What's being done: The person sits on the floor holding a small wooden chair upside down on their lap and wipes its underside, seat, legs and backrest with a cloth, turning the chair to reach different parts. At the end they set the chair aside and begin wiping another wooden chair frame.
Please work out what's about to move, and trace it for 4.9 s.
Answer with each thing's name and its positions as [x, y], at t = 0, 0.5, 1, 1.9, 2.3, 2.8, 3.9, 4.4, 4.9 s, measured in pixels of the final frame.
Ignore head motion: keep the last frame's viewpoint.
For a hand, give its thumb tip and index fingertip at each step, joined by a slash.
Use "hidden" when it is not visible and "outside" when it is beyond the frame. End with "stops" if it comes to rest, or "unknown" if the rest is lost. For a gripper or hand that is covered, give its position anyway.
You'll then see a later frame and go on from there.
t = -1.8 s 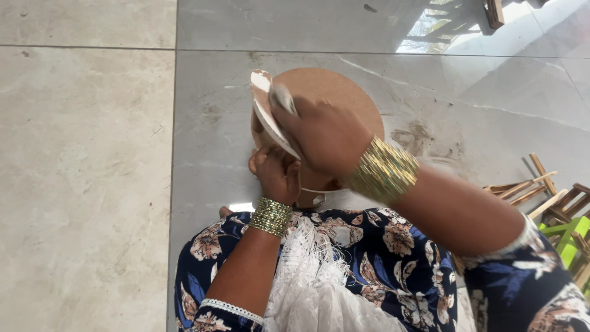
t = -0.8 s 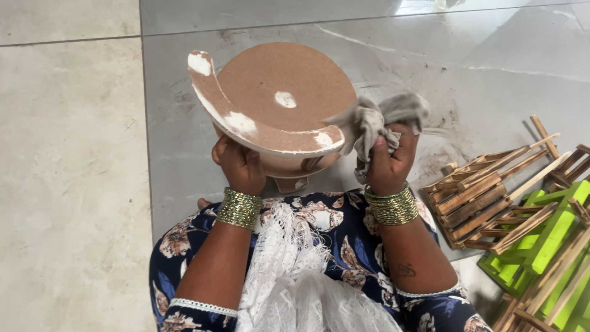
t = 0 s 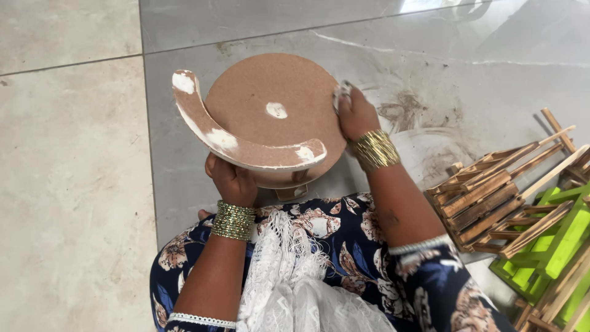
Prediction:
grey wiping cloth: [342, 93] [344, 146] [339, 157] hidden hidden hidden [302, 194] [305, 202] [309, 196]
right hand: [342, 96]/[347, 87] [349, 135]/[352, 123] [347, 141]/[344, 129] [300, 136]/[294, 132] [300, 132]/[303, 125] [280, 155]/[281, 139] [292, 166]/[286, 165] [290, 165]/[281, 167] [293, 143]/[291, 126]

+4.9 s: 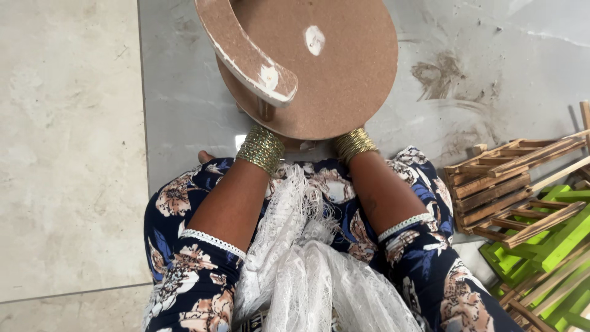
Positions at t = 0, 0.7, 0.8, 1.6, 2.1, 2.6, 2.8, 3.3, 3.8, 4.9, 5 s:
grey wiping cloth: [323, 153] [331, 144] [333, 143] hidden hidden hidden hidden hidden hidden hidden hidden
right hand: [318, 90]/[319, 70] [295, 112]/[286, 106] [277, 139]/[272, 127] [269, 127]/[268, 117] [311, 99]/[306, 85] [346, 63]/[347, 52] [337, 66]/[340, 58] [324, 82]/[328, 67] [328, 75]/[345, 61] [326, 76]/[327, 65] [324, 65]/[326, 58]

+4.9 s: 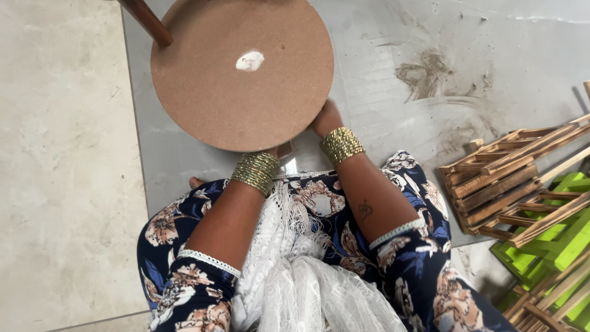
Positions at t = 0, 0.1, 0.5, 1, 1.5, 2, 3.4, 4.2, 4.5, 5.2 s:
right hand: [303, 91]/[303, 80] [300, 81]/[301, 74] [270, 160]/[271, 136] [264, 148]/[265, 118] [259, 134]/[258, 107] [307, 151]/[307, 135] [284, 104]/[282, 86] [275, 87]/[278, 71] [282, 75]/[285, 61] [289, 127]/[275, 102]

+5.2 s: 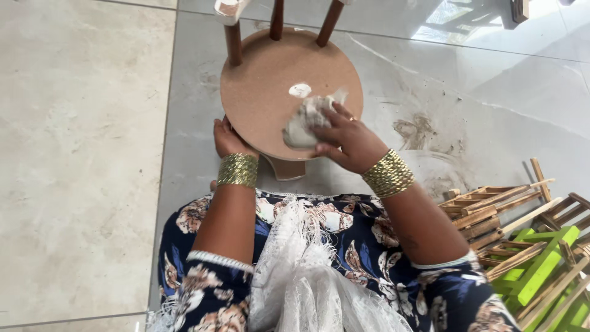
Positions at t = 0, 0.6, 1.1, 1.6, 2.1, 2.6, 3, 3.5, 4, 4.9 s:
grey wiping cloth: [309, 122] [252, 79] [243, 37] [310, 20] [284, 26] [277, 40] [259, 66] [263, 105] [224, 116] [349, 44]
left hand: [216, 117]/[233, 103] [229, 100]/[235, 93] [237, 100]/[234, 91] [237, 100]/[236, 89] [241, 102]/[238, 91] [236, 100]/[237, 90] [221, 100]/[234, 93] [201, 109]/[239, 89] [193, 111]/[228, 98] [194, 106]/[235, 87]
right hand: [319, 151]/[311, 128] [254, 92]/[254, 51] [232, 36]/[245, 14] [301, 23]/[326, 8] [284, 44]/[299, 16] [288, 70]/[281, 45] [267, 95]/[255, 75] [288, 76]/[277, 56] [237, 144]/[222, 126] [371, 15]/[384, 0]

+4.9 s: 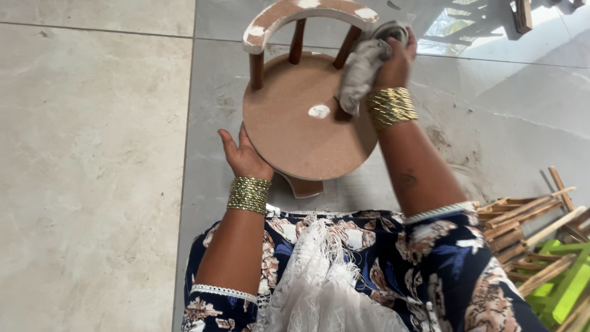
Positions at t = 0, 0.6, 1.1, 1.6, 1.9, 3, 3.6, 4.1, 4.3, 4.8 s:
small round-seat wooden chair: [312, 113] [305, 112] [306, 111] [309, 109] [310, 106] [311, 109] [308, 114] [298, 115] [298, 116] [299, 122]
grey wiping cloth: [365, 66] [319, 97] [317, 121] [303, 109] [284, 115] [256, 126] [347, 157] [336, 175] [332, 181] [322, 196]
left hand: [217, 133]/[254, 111] [227, 130]/[255, 111] [230, 129]/[254, 112] [234, 129]/[254, 112] [237, 129]/[255, 112] [225, 132]/[251, 117] [227, 135]/[258, 120] [267, 139]/[267, 131] [267, 141]/[269, 136] [276, 142]/[276, 134]
right hand: [388, 39]/[398, 24] [333, 109]/[334, 93] [323, 98]/[326, 69] [285, 83]/[302, 60] [274, 99]/[269, 76] [249, 142]/[238, 124] [348, 168]/[346, 156] [325, 159]/[330, 146] [307, 188]/[310, 167] [309, 167]/[315, 147]

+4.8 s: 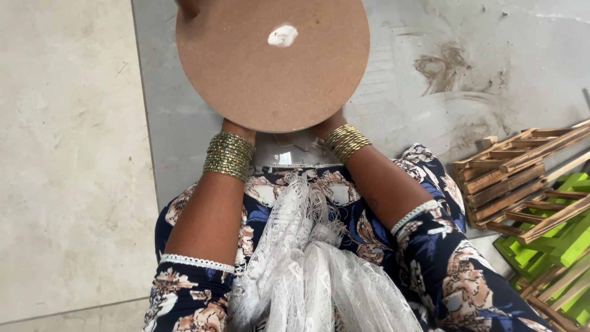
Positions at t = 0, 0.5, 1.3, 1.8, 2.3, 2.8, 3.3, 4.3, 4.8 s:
small round-seat wooden chair: [273, 51] [280, 51] [283, 46] [284, 46] [278, 43] [273, 52] [272, 51] [257, 50] [254, 52]
grey wiping cloth: [309, 141] [261, 141] [289, 142] [307, 143] [286, 136] [295, 142] [304, 148] [352, 75] [350, 66]
left hand: [246, 81]/[248, 70] [215, 75]/[226, 68] [190, 69]/[207, 55] [188, 67]/[207, 52] [203, 73]/[218, 62] [233, 72]/[243, 62] [235, 71]/[244, 61] [274, 78]/[277, 66] [227, 69]/[233, 57]
right hand: [291, 109]/[297, 83] [271, 148]/[262, 133] [232, 108]/[232, 88] [320, 150]/[311, 144] [298, 137]/[291, 122] [321, 93]/[321, 76] [313, 152]/[302, 136] [316, 88]/[315, 71] [336, 71]/[348, 52]

